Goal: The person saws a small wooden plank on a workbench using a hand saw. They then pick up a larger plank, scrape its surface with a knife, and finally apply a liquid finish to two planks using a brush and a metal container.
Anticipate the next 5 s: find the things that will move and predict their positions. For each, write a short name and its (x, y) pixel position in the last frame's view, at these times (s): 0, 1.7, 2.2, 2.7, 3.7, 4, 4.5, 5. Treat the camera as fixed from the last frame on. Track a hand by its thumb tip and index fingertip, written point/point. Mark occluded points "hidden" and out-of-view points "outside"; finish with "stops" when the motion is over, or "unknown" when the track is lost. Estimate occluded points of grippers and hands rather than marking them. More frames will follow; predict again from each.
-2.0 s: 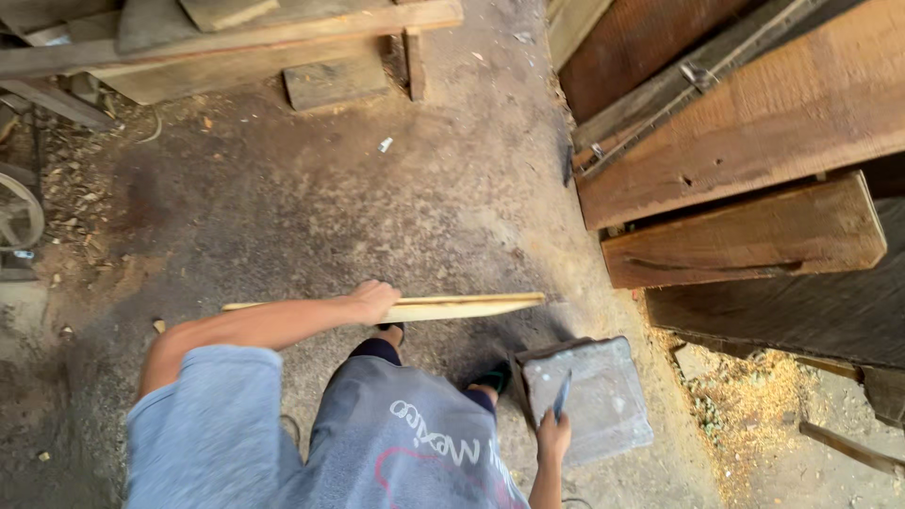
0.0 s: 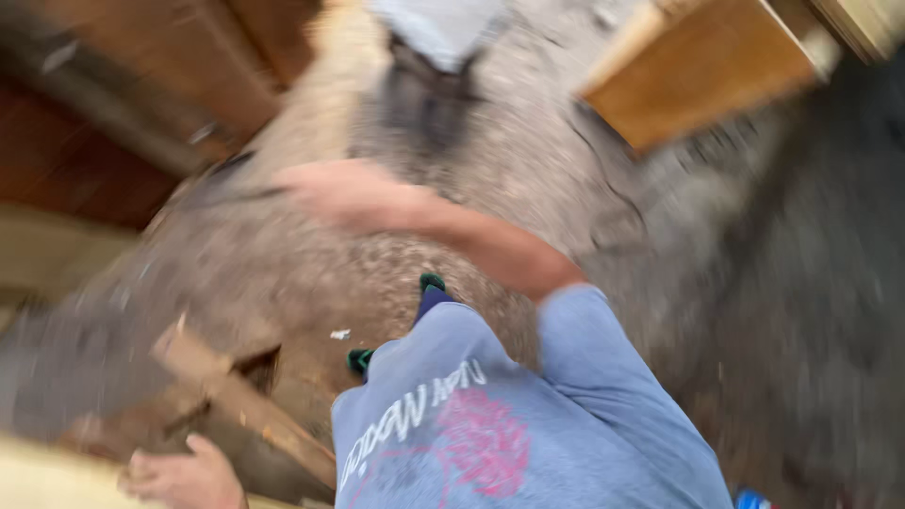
knife with a dark handle: (262, 192) (887, 126) outside (852, 41) (844, 39) (820, 54) (847, 85) (830, 89)
narrow wooden plank: hidden hidden outside outside outside outside outside (821, 2)
left hand: (192, 434)/(136, 460) outside outside (814, 37)/(789, 53) (738, 8)/(716, 32) (714, 2)/(693, 24) outside outside
right hand: (306, 208)/(296, 196) (869, 127)/(856, 129) (903, 43)/(892, 50) (845, 45)/(847, 55) (831, 40)/(827, 48) (806, 60)/(798, 71) (821, 83)/(810, 95) (817, 91)/(813, 107)

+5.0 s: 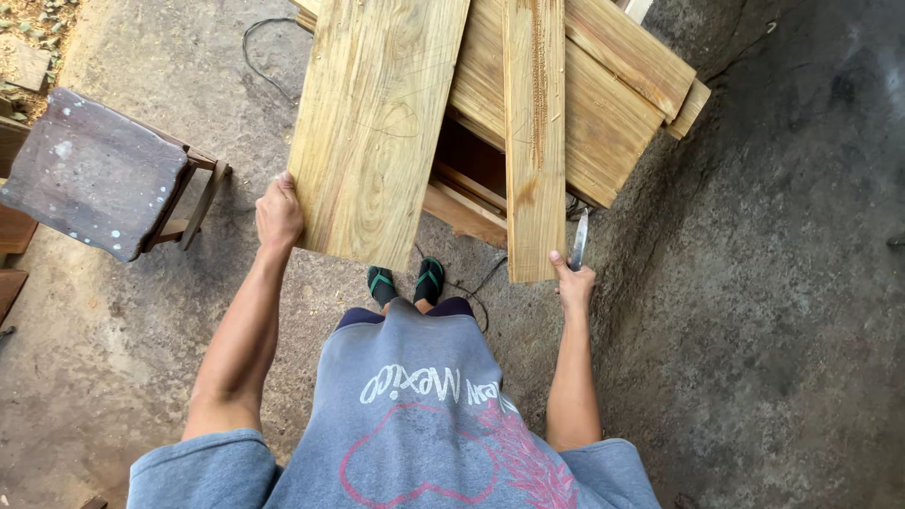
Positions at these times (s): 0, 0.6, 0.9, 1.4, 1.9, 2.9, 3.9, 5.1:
knife with a dark handle: (578, 243) (553, 180) (556, 192) (559, 190) (563, 195) (562, 194) (581, 124) (501, 106)
wide wooden plank: (378, 124) (390, 114) (390, 88) outside (383, 19) (362, 55) (363, 48) (13, 260)
narrow wooden plank: (534, 134) (534, 118) (531, 99) (530, 100) (533, 104) (524, 104) (581, 87) (488, 88)
left hand: (287, 171)/(290, 186) (317, 166)/(296, 170) (344, 155)/(330, 164) (351, 77)/(321, 74) (368, 27)/(330, 33) (302, 95)/(290, 110) (420, 106)/(417, 49) (5, 292)/outside
right hand: (555, 252)/(563, 263) (534, 195)/(559, 187) (536, 208)/(561, 220) (535, 208)/(543, 214) (538, 204)/(548, 210) (535, 195)/(563, 198) (574, 144)/(588, 144) (485, 140)/(505, 136)

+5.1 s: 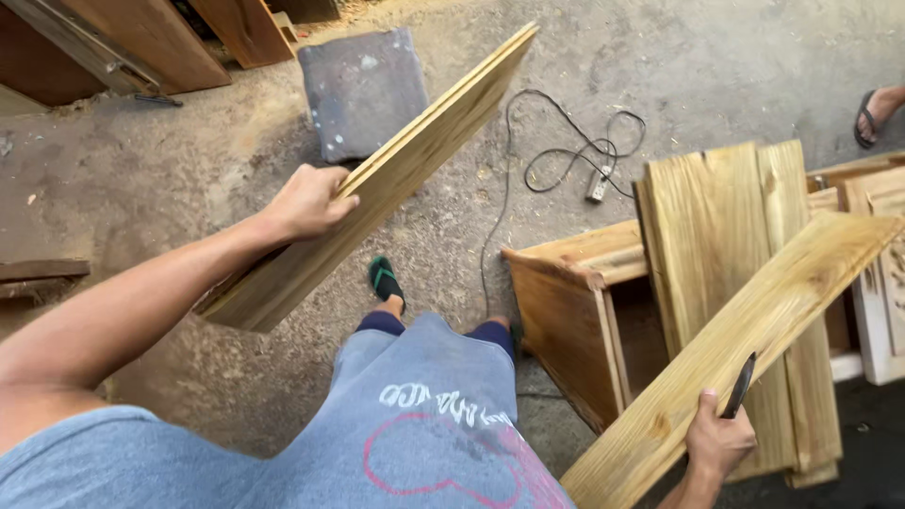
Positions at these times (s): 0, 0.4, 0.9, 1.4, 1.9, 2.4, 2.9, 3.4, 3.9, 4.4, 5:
knife with a dark handle: (740, 386) (563, 197) (399, 110) (387, 105) (402, 137) (412, 178) (449, 204) (466, 206) (361, 121) outside outside
wide wooden plank: (379, 187) (295, 100) (319, 51) (320, 49) (317, 51) (322, 60) (324, 71) stops
narrow wooden plank: (735, 361) (572, 195) (417, 113) (408, 120) (404, 116) (413, 122) stops
left hand: (356, 202)/(340, 197) (279, 125)/(276, 129) (313, 101)/(304, 95) (311, 106)/(296, 75) (318, 108)/(292, 72) (310, 123)/(299, 105) (303, 130)/(281, 99) (266, 182)/(231, 161) (237, 388)/(222, 398) outside outside
right hand: (708, 393)/(717, 400) (546, 207)/(557, 215) (401, 106)/(407, 103) (380, 108)/(400, 99) (380, 125)/(409, 115) (392, 174)/(419, 171) (433, 204)/(436, 207) (451, 215)/(453, 212) (348, 142)/(350, 123) outside outside

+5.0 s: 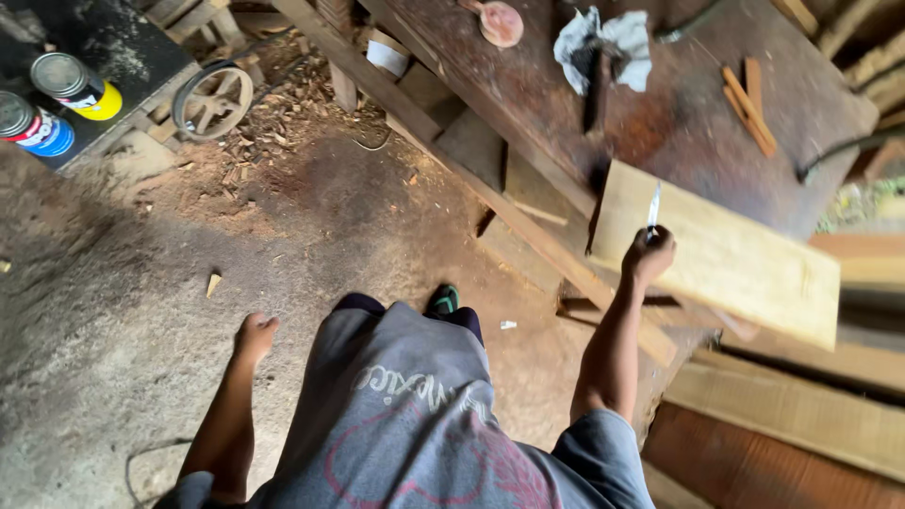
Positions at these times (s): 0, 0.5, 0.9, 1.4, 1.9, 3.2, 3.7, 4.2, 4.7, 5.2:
left hand: (285, 310)/(263, 302) (338, 116)/(325, 106) outside outside outside outside outside outside outside outside
right hand: (646, 227)/(656, 224) (568, 151)/(580, 144) outside outside outside outside outside outside outside outside

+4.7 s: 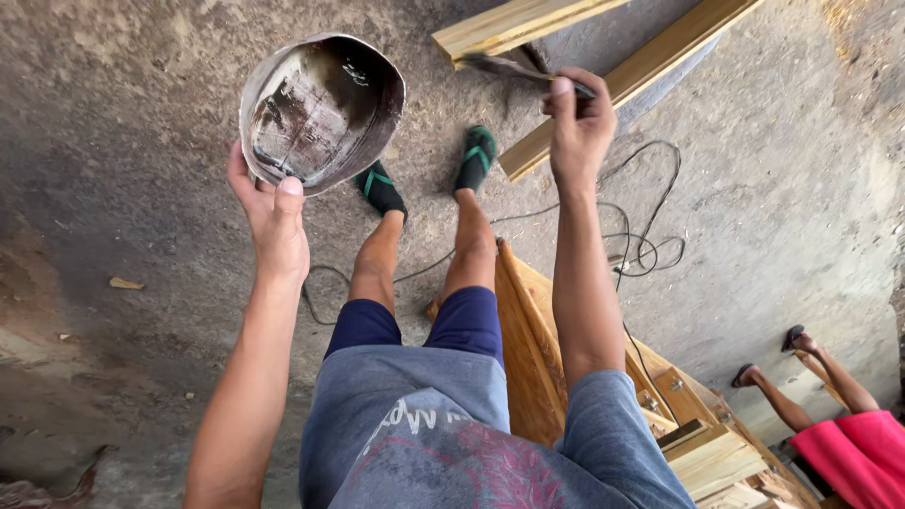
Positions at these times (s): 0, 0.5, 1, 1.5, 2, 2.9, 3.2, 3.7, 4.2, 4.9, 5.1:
open metal container: (322, 115) (404, 82) (521, 45) (460, 46) (459, 31) outside outside outside outside outside outside
small dark brush: (526, 73) (629, 39) (623, 48) (627, 45) outside (696, 12) outside outside outside outside outside
left hand: (293, 187)/(242, 137) (376, 165)/(304, 115) (493, 116)/(413, 66) (440, 116)/(352, 78) (438, 107)/(353, 65) (585, 23)/outside (640, 11)/outside (732, 23)/outside outside outside outside
right hand: (575, 79)/(575, 71) (651, 45)/(650, 38) (651, 61)/(658, 45) (687, 45)/(675, 38) outside (712, 22)/(724, 13) outside outside outside outside outside

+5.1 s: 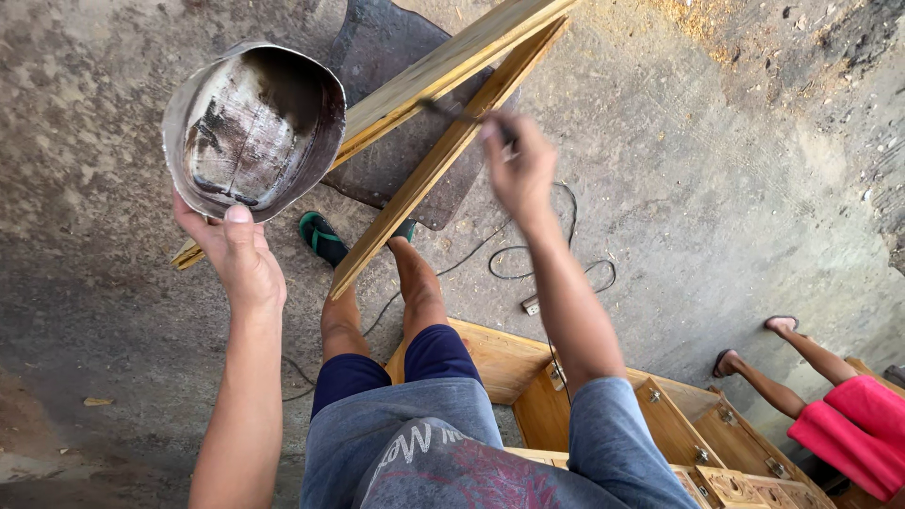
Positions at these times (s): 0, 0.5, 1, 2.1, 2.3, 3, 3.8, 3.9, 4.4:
open metal container: (254, 133) (260, 129) (283, 122) (291, 130) (303, 128) (397, 187) (448, 122) (444, 120) (399, 163)
small dark brush: (467, 117) (570, 47) (457, 112) (625, 43) (559, 67) (487, 195) (606, 84) (610, 81) (529, 136)
left hand: (241, 210)/(180, 178) (249, 211)/(191, 180) (269, 199)/(205, 166) (273, 208)/(202, 169) (288, 208)/(214, 164) (376, 243)/(306, 184) (422, 187)/(351, 128) (418, 187)/(347, 129) (365, 235)/(302, 172)
right hand: (491, 123)/(494, 114) (578, 57)/(581, 54) (466, 118)/(472, 109) (626, 70)/(630, 55) (586, 86)/(588, 75) (511, 199)/(513, 188) (627, 98)/(620, 90) (625, 90)/(618, 84) (550, 153)/(546, 148)

